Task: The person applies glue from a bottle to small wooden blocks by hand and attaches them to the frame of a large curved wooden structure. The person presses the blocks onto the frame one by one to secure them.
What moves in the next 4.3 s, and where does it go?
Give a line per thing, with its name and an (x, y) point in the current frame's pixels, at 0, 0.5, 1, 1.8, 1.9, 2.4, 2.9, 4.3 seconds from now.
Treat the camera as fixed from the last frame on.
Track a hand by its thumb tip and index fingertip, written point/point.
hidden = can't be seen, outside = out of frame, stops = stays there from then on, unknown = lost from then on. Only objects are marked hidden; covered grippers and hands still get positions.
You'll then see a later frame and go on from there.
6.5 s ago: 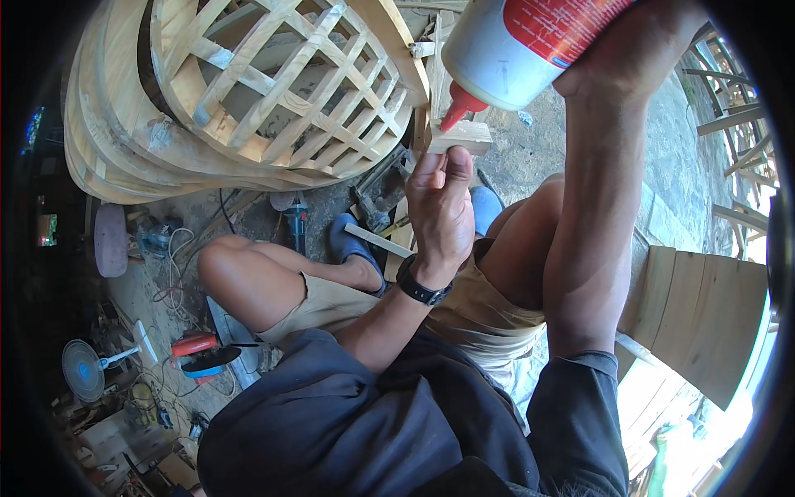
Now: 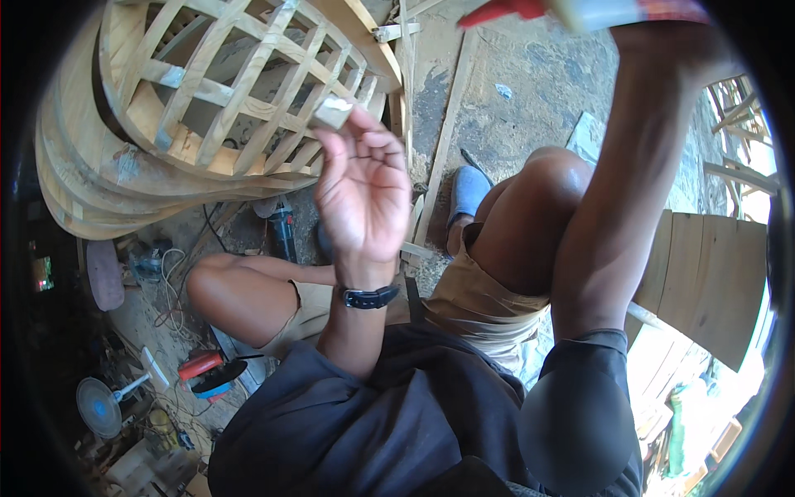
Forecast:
white glue bottle with red label and nozzle: hidden (600, 82) (519, 100) (510, 75) (514, 67) (496, 55) (508, 118) (490, 117)
small wooden block: (332, 113) (330, 122) (380, 127) (420, 105) (425, 107) (416, 108) (386, 96) (363, 81)
left hand: (309, 139)/(333, 104) (312, 138)/(326, 123) (372, 132)/(375, 121) (421, 111)/(417, 101) (429, 112)/(423, 102) (421, 111)/(414, 103) (391, 97)/(388, 96) (365, 81)/(371, 90)

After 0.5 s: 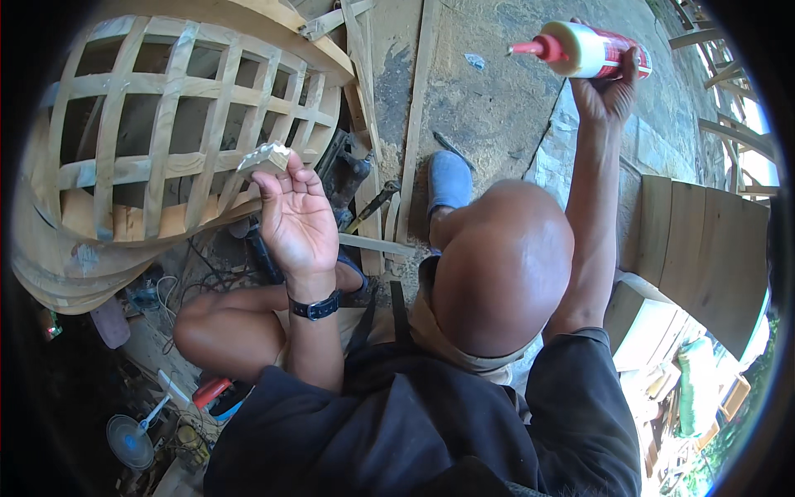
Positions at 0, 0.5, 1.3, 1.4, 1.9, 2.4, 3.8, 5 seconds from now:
white glue bottle with red label and nozzle: (591, 52) (495, 72) (480, 52) (484, 42) (457, 32) (485, 92) (464, 95) (460, 77)
small wooden block: (266, 159) (332, 139) (374, 103) (381, 104) (372, 107) (337, 96) (310, 82) (308, 81)
left hand: (251, 183)/(262, 160) (322, 148)/(325, 132) (376, 111)/(372, 98) (386, 110)/(379, 97) (376, 111)/(369, 99) (342, 96)/(340, 95) (313, 81)/(321, 89) (307, 84)/(319, 97)
right hand: (635, 48)/(610, 32) (513, 71)/(493, 61) (518, 29)/(501, 27) (522, 19)/(507, 15) (488, 14)/(483, 9) (502, 83)/(487, 77) (474, 86)/(458, 78) (464, 103)/(445, 108)

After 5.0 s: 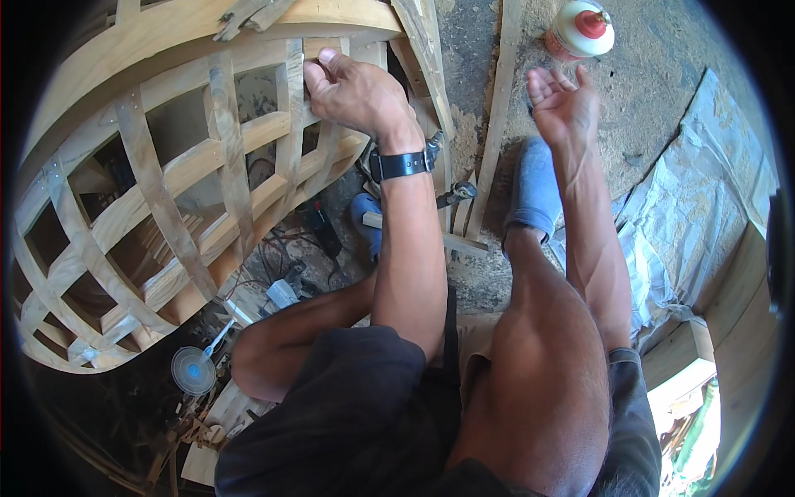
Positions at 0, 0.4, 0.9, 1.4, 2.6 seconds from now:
left hand: (323, 53)/(346, 72) (325, 58)/(340, 54) (324, 53)/(347, 66) (322, 53)/(345, 67) (298, 218)/(318, 195)
right hand: (578, 70)/(549, 68) (518, 80)/(504, 84) (520, 85)/(508, 96) (517, 87)/(505, 98) (438, 206)/(426, 193)

